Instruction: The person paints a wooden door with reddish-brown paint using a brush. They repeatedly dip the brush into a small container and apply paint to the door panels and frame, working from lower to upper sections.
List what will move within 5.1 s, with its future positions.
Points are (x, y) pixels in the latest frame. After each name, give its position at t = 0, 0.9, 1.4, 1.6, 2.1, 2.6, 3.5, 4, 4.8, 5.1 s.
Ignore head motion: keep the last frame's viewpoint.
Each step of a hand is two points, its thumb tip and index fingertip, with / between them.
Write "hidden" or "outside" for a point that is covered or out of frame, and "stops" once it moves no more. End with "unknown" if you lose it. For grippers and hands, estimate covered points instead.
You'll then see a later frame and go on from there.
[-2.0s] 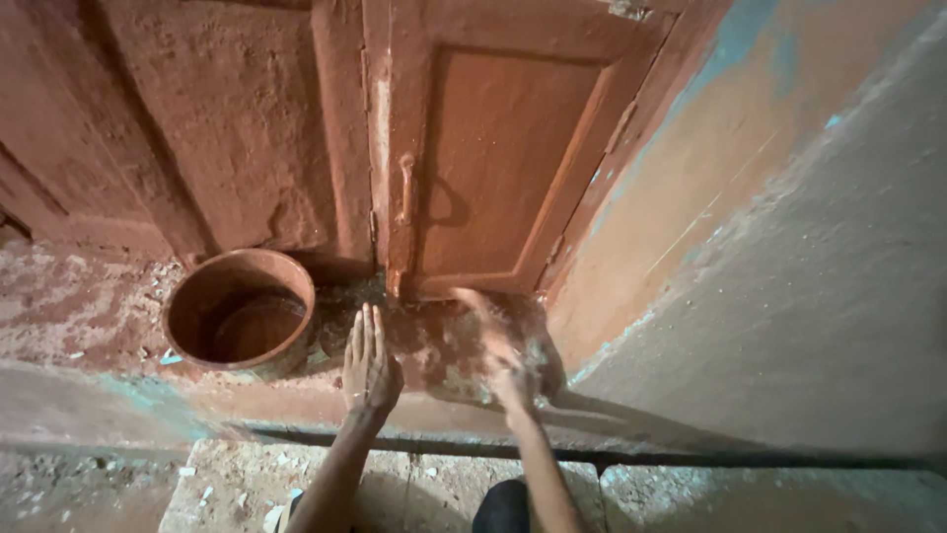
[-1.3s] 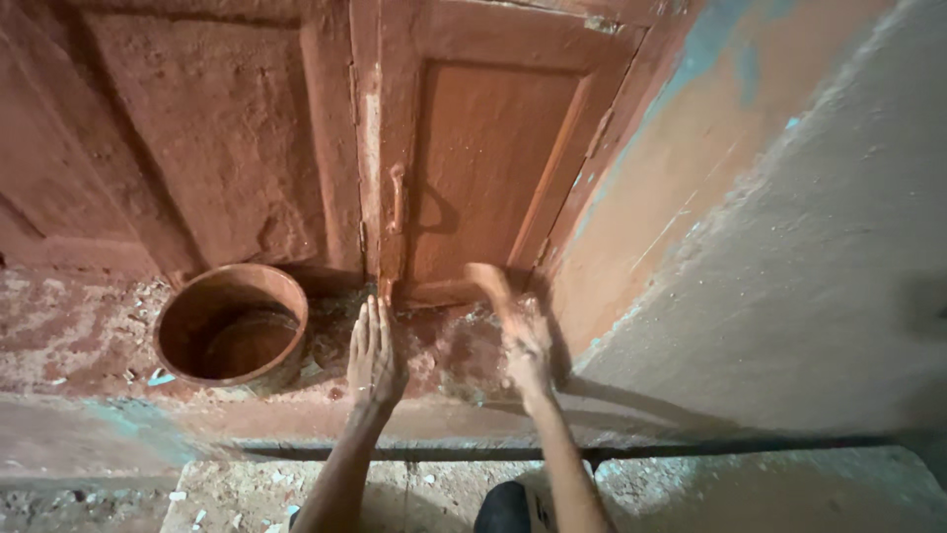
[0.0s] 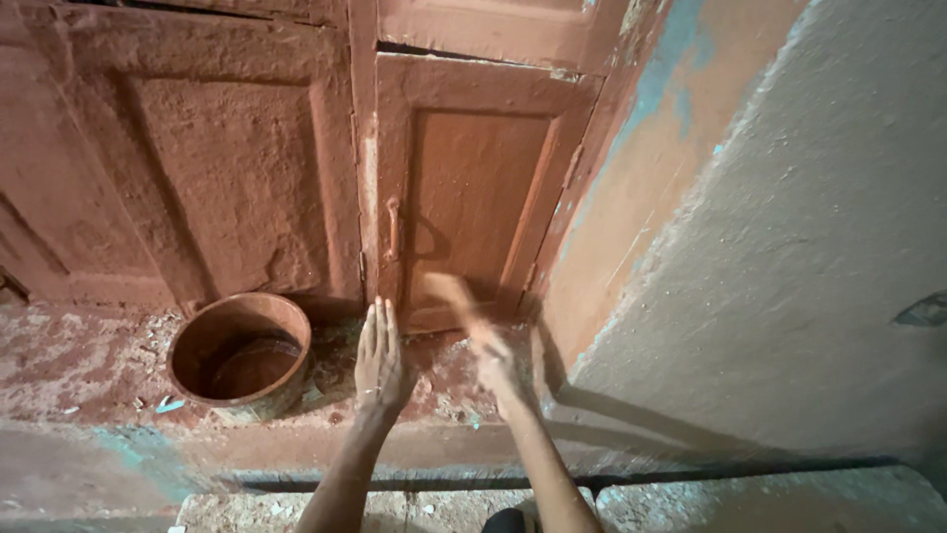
wide paintbrush with wooden handle: (469, 312) (526, 307) (435, 275) (461, 176) (470, 297) (472, 303) (498, 327) (483, 249) (412, 260) (295, 330)
left hand: (401, 350)/(384, 304) (389, 347)/(379, 293) (383, 331)/(377, 281) (389, 322)/(382, 271) (419, 323)/(410, 268) (437, 309)/(429, 261) (424, 309)/(426, 256) (410, 319)/(406, 269) (365, 351)/(357, 301) (288, 370)/(265, 338)
right hand: (476, 353)/(477, 325) (505, 329)/(525, 311) (450, 297)/(439, 267) (468, 233)/(468, 189) (472, 315)/(469, 289) (480, 359)/(483, 323) (497, 352)/(492, 322) (490, 289)/(486, 248) (425, 318)/(427, 278) (318, 353)/(310, 325)

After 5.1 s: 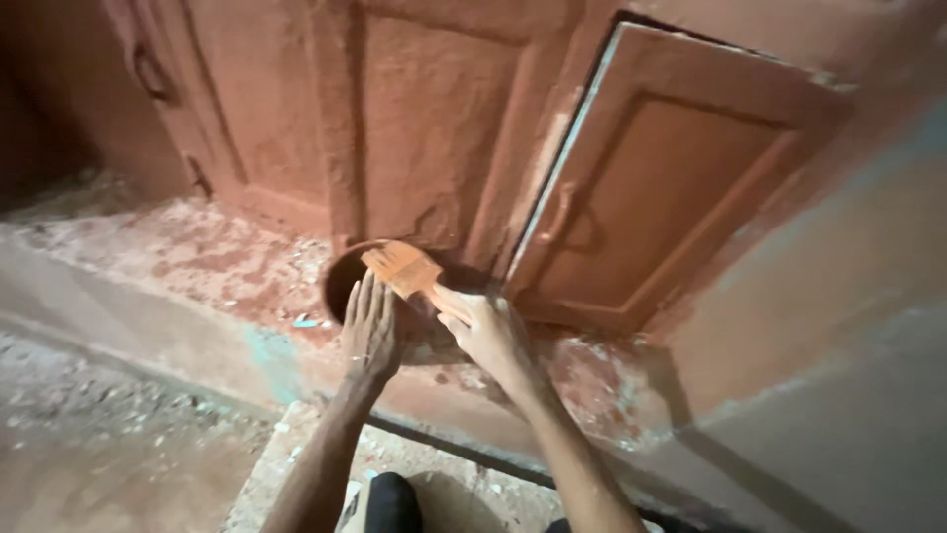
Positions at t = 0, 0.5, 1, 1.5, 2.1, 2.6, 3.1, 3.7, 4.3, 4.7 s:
wide paintbrush with wooden handle: (425, 284) (403, 325) hidden hidden (434, 353) (459, 333) (515, 232) (500, 282) (504, 242) (543, 175)
left hand: (399, 315)/(386, 281) (378, 340)/(363, 297) (359, 341)/(359, 292) (337, 368)/(348, 337) (373, 351)/(367, 300) (376, 337)/(370, 295) (462, 274)/(464, 209) (473, 196)/(482, 142) (480, 167)/(473, 125) (482, 164)/(473, 119)
right hand: (440, 313)/(438, 283) (410, 329)/(411, 337) (396, 315)/(397, 322) (379, 380)/(389, 379) (427, 360)/(420, 361) (457, 368)/(445, 358) (508, 244)/(504, 256) (493, 295)/(489, 307) (504, 258)/(491, 248) (538, 230)/(527, 246)

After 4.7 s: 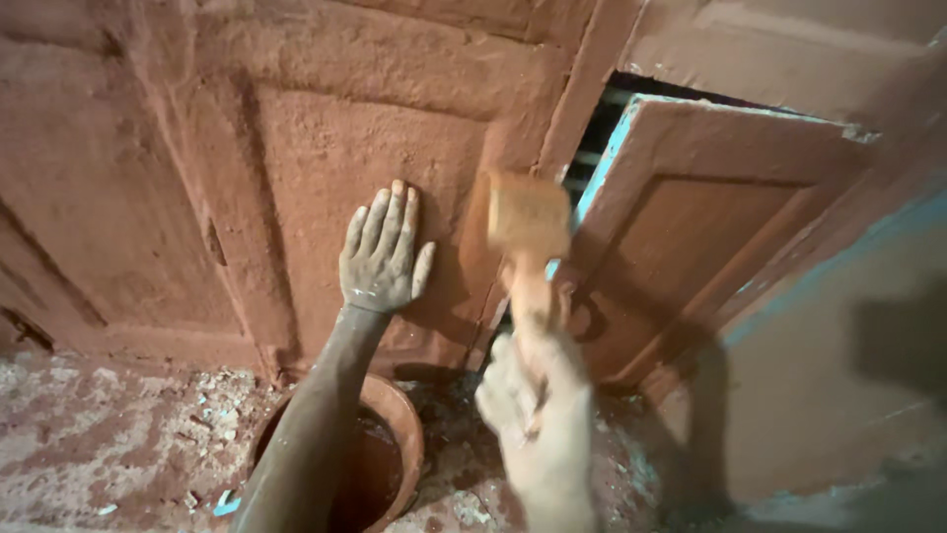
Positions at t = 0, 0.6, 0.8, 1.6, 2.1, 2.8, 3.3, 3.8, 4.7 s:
wide paintbrush with wooden handle: (530, 259) (478, 364) (537, 227) (465, 398) (532, 233) (474, 356) (510, 300) (463, 368) (469, 392)
right hand: (539, 328)/(531, 352) (488, 356)/(464, 346) (546, 264)/(527, 288) (486, 363)/(474, 366) (532, 304)/(516, 310) (479, 361)/(471, 377) (509, 341)/(503, 371) (473, 350)/(459, 357) (487, 367)/(462, 341)

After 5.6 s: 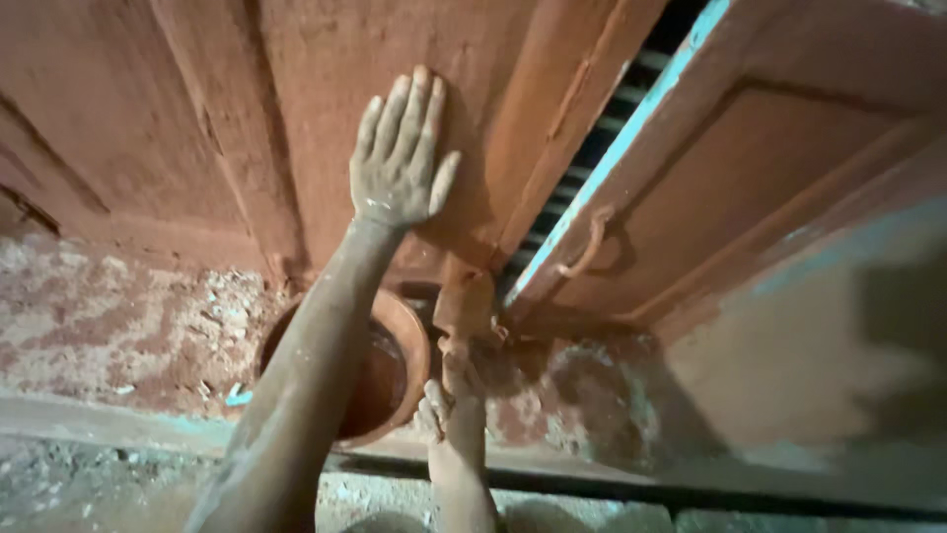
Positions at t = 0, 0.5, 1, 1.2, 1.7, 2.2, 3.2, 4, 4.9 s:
wide paintbrush with wooden handle: (459, 332) (566, 170) (469, 342) (508, 250) (490, 298) (522, 220) (468, 276) (474, 295) (408, 295)
left hand: (453, 152)/(436, 89) (455, 151)/(437, 87) (451, 153)/(433, 90) (449, 154)/(430, 92) (450, 153)/(432, 93) (455, 155)/(438, 91) (448, 127)/(426, 53) (461, 133)/(460, 67) (371, 283)/(329, 225)
right hand: (455, 372)/(441, 352) (554, 249)/(527, 191) (472, 356)/(444, 373) (506, 287)/(482, 277) (478, 353)/(462, 324) (520, 265)/(507, 268) (449, 338)/(474, 290) (463, 343)/(486, 285) (432, 362)/(426, 289)

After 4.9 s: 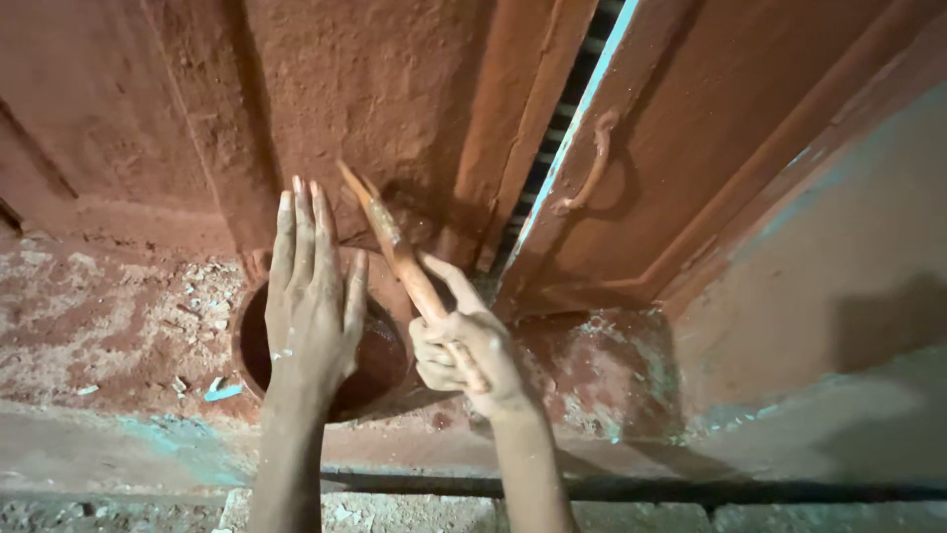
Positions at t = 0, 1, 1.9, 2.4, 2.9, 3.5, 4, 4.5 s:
wide paintbrush with wooden handle: (404, 264) (503, 249) (480, 255) (494, 239) (421, 270) (434, 262) (493, 265) (381, 272)
left hand: (363, 251)/(315, 187) (365, 267)/(324, 202) (342, 264)/(300, 198) (333, 248)/(279, 185) (280, 271)/(275, 196) (304, 257)/(279, 199) (291, 252)/(258, 197) (294, 253)/(262, 195)
right hand: (434, 330)/(422, 261) (488, 298)/(506, 248) (463, 301)/(489, 243) (475, 294)/(493, 238) (439, 325)/(435, 252) (419, 309)/(442, 250) (471, 302)/(488, 254) (405, 337)/(387, 264)

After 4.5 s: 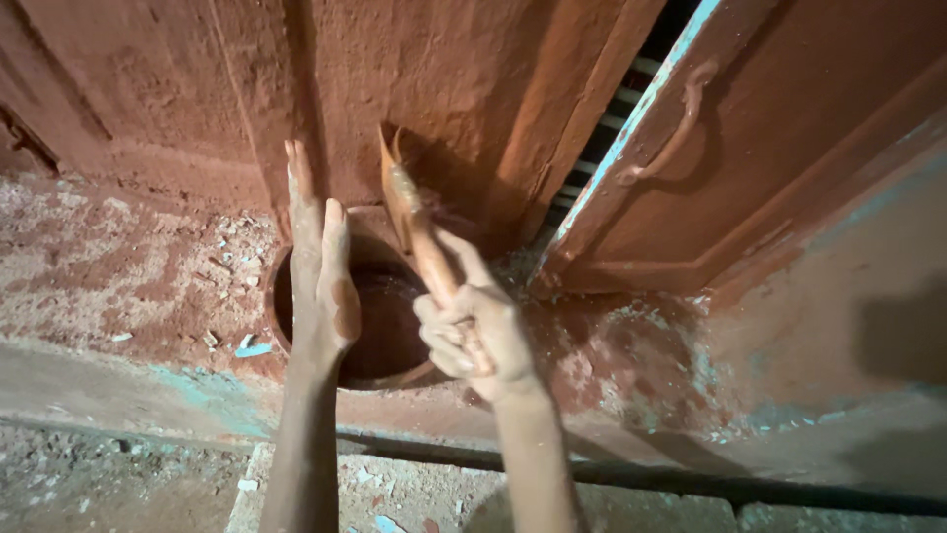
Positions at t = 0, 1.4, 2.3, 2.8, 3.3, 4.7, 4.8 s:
wide paintbrush with wooden handle: (419, 237) (373, 244) (503, 190) (398, 217) (460, 228) (417, 265) (394, 266)
left hand: (330, 210)/(299, 146) (301, 216)/(265, 139) (343, 272)/(309, 194) (321, 234)/(289, 168) (335, 210)/(296, 143) (327, 209)/(282, 141) (323, 211)/(281, 144)
right hand: (441, 308)/(424, 229) (382, 304)/(386, 238) (491, 240)/(515, 185) (425, 278)/(412, 206) (459, 266)/(471, 208) (418, 295)/(414, 242) (415, 306)/(394, 251)

